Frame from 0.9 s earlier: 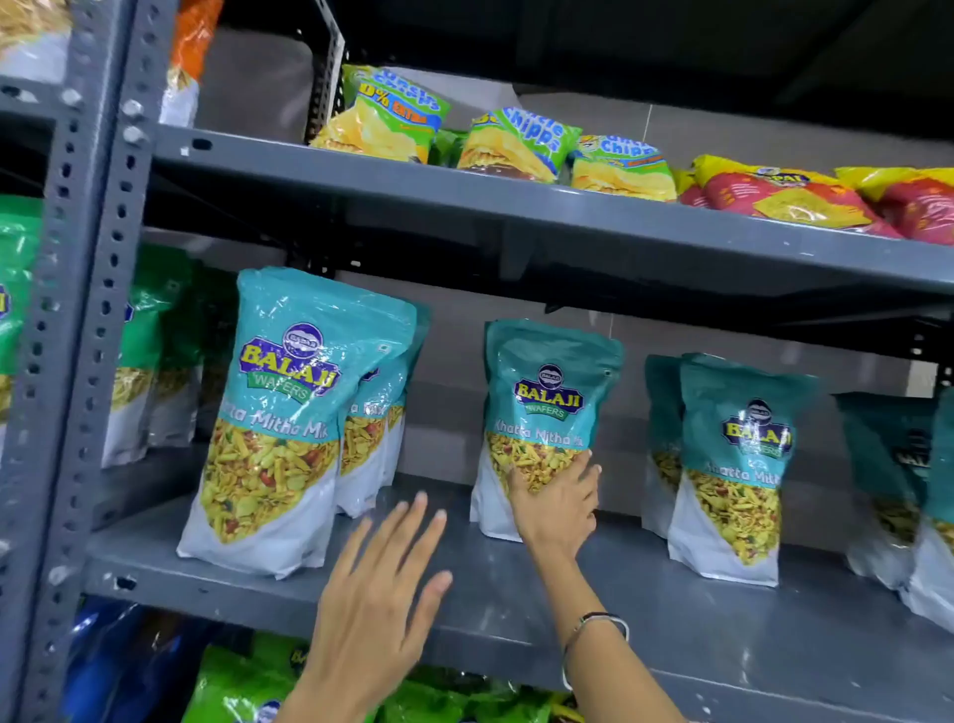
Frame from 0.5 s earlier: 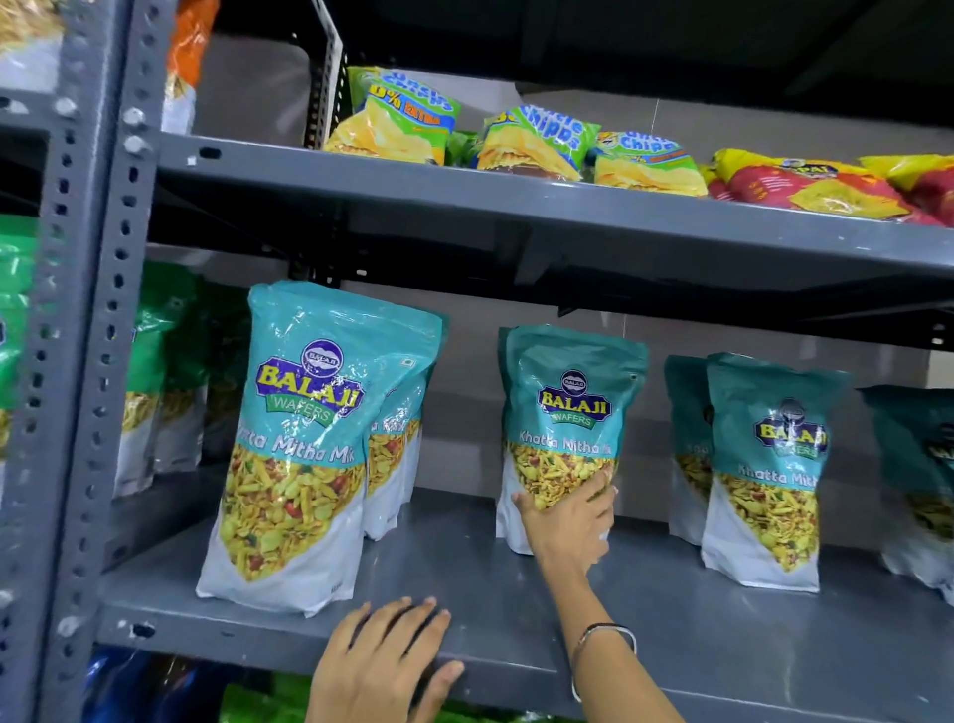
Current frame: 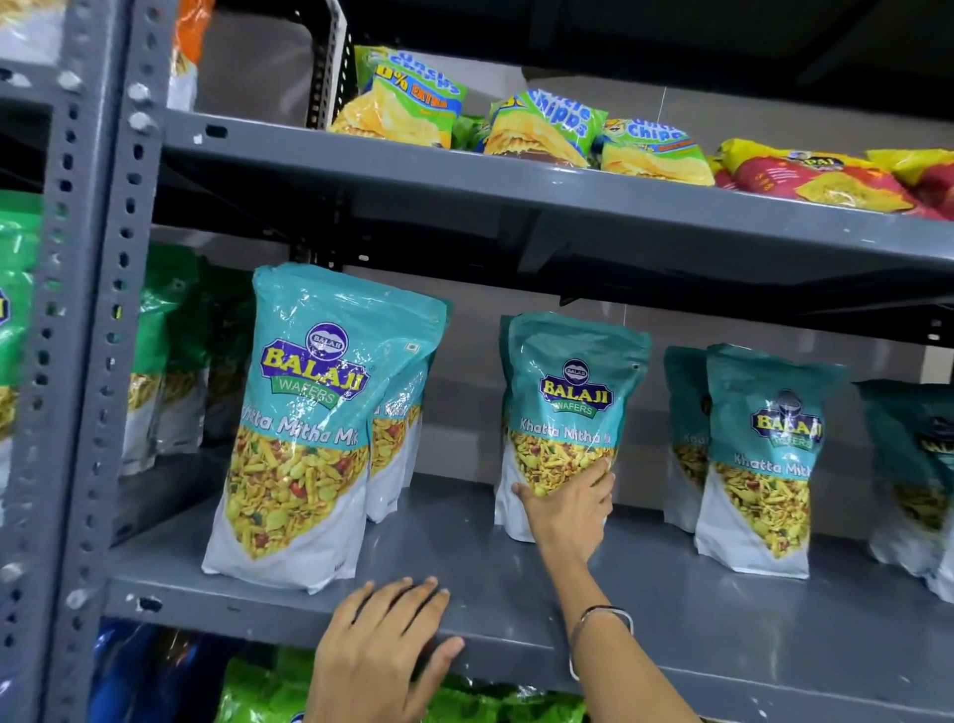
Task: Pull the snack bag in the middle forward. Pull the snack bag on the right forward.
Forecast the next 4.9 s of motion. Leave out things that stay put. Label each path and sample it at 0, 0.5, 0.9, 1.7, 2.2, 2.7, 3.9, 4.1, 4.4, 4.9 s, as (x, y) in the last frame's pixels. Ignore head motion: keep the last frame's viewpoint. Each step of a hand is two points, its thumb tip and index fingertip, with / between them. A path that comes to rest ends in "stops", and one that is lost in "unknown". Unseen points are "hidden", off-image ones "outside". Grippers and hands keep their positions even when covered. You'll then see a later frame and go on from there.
teal Balaji snack bag: (568, 431) (578, 443) (587, 452) stops
teal Balaji snack bag: (766, 462) (766, 462) (766, 462) (766, 462) (766, 462) (766, 462) (778, 462) (787, 469) (815, 479) (875, 503)
left hand: (456, 629)/(443, 595) (454, 629)/(440, 595) (453, 629)/(437, 601) (451, 630)/(436, 603) (552, 668)/(548, 603) (800, 657)/(758, 617) (787, 683)/(745, 652) (791, 683)/(743, 650) (795, 680)/(741, 646) (804, 679)/(739, 646)
right hand: (513, 484)/(608, 460) (515, 509)/(624, 481) (520, 532)/(635, 498) (524, 540)/(642, 507) (713, 541)/(795, 531) (841, 536)/(905, 527) (732, 517)/(815, 495) (741, 523)/(828, 499) (768, 539)/(862, 512) (827, 578)/(939, 547)

